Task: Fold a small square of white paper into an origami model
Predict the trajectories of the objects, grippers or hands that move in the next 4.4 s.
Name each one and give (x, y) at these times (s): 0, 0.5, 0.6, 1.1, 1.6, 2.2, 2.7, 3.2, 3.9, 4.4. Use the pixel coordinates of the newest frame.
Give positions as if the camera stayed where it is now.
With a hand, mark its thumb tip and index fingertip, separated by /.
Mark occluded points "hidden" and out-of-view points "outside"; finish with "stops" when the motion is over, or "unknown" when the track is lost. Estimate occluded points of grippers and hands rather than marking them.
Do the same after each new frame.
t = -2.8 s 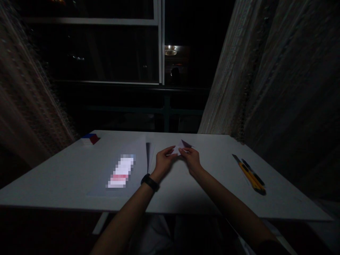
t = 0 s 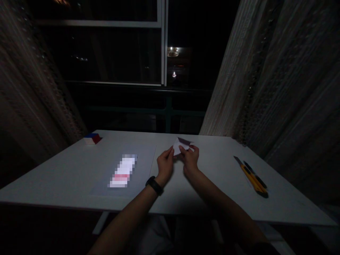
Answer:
folded white origami paper: (181, 145) (181, 145) (185, 144) (186, 150) (183, 152) (189, 144) (193, 144) stops
left hand: (174, 151)/(174, 147) (176, 153)/(175, 147) (179, 154)/(177, 147) (182, 151)/(181, 151) (181, 152)/(179, 154) (180, 153)/(180, 150) (182, 153)/(183, 150) stops
right hand: (181, 147)/(190, 146) (176, 147)/(178, 149) (179, 146)/(181, 148) (183, 154)/(183, 151) (180, 155)/(179, 153) (183, 148)/(184, 150) (185, 147)/(186, 147) stops

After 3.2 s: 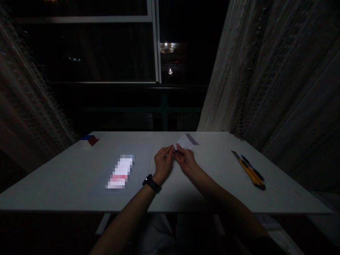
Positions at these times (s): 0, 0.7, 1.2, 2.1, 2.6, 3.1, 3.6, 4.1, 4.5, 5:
folded white origami paper: (185, 142) (185, 142) (185, 143) (185, 141) (185, 141) (185, 141) (180, 143) (177, 144) stops
left hand: (173, 150)/(175, 147) (173, 149)/(174, 147) (174, 150)/(175, 147) (174, 152)/(174, 148) (174, 151)/(174, 148) (176, 150)/(175, 149) (178, 155)/(178, 160) (178, 156)/(177, 160) (179, 157)/(177, 162) (179, 159)/(178, 165)

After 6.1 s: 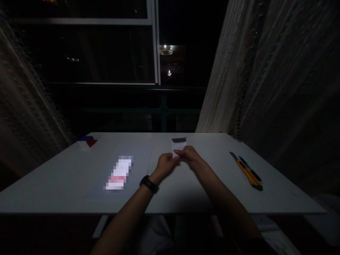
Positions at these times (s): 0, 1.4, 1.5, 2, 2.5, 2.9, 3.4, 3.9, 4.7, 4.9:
left hand: (180, 157)/(176, 163) (171, 152)/(173, 146) (171, 152)/(172, 146) (169, 151)/(171, 146) (169, 152)/(172, 146) (170, 151)/(173, 146) (169, 150)/(171, 146) (166, 150)/(169, 146) stops
right hand: (174, 151)/(180, 152) (173, 149)/(175, 148) (172, 149)/(174, 148) (172, 148)/(173, 149) (172, 147)/(175, 148) (173, 147)/(174, 148) (172, 147)/(174, 147) (168, 152)/(171, 150) (169, 152)/(174, 148) (170, 150)/(174, 146)

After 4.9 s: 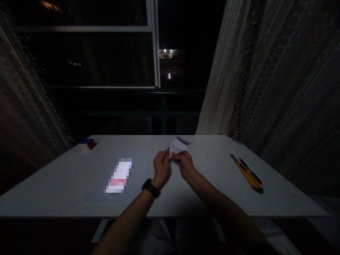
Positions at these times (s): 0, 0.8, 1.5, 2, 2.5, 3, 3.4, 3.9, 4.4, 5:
folded white origami paper: (178, 146) (178, 146) (175, 152) (175, 153) (175, 153) (175, 155) (173, 152) (174, 153) stops
left hand: (168, 153)/(171, 149) (170, 152)/(169, 147) (172, 153)/(171, 154) (172, 153)/(170, 154) (172, 153)/(170, 155) (175, 156)/(173, 159) (173, 154)/(171, 157) (175, 156)/(172, 160) (176, 157)/(173, 162) (177, 158)/(174, 162)
right hand: (172, 154)/(176, 149) (176, 151)/(179, 145) (176, 155)/(177, 149) (178, 154)/(181, 148) (179, 153)/(181, 148) (178, 152)/(180, 147) (173, 155)/(175, 160) (174, 155)/(179, 158) (177, 154)/(181, 156) (179, 151)/(183, 154)

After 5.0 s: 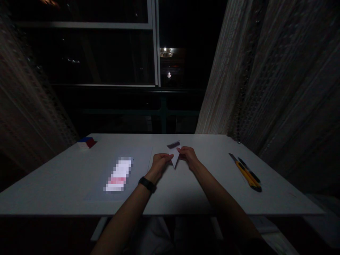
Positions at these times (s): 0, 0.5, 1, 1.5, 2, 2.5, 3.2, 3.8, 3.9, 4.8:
folded white origami paper: (174, 153) (174, 151) (171, 149) (169, 147) (166, 145) (166, 145) (176, 154) (177, 154) (177, 154) (174, 159)
left hand: (175, 155)/(173, 159) (174, 155)/(172, 159) (172, 152)/(169, 156) (170, 151)/(168, 155) (167, 149)/(165, 154) (167, 150)/(166, 154) (176, 156)/(173, 160) (177, 157)/(174, 161) (176, 157)/(174, 161) (171, 152)/(167, 159)
right hand: (177, 149)/(181, 152) (176, 148)/(179, 153) (172, 152)/(174, 158) (169, 153)/(172, 159) (168, 154)/(170, 161) (169, 153)/(171, 161) (177, 153)/(183, 154) (180, 150)/(185, 152) (180, 150)/(184, 152) (176, 154)/(178, 150)

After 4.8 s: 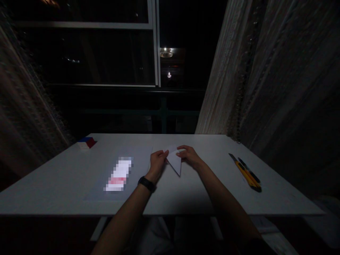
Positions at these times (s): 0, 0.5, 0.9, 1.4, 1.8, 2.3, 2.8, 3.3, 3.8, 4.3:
folded white origami paper: (174, 159) (175, 157) (174, 158) (178, 159) (175, 157) (178, 161) (179, 162) (179, 162) (178, 165) (176, 160)
left hand: (170, 152)/(167, 159) (168, 149)/(167, 155) (170, 150)/(167, 156) (176, 155)/(174, 156) (174, 155)/(174, 154) (176, 159)/(175, 158) (176, 159)/(176, 155) (177, 159)/(176, 158) (180, 163)/(178, 163) (175, 155)/(176, 155)
right hand: (176, 154)/(178, 150) (175, 154)/(176, 150) (176, 152)/(176, 152) (179, 148)/(180, 148) (177, 148)/(178, 147) (184, 156)/(185, 156) (188, 160)/(185, 156) (189, 156)/(186, 155) (183, 158)/(182, 158) (183, 160)/(181, 149)

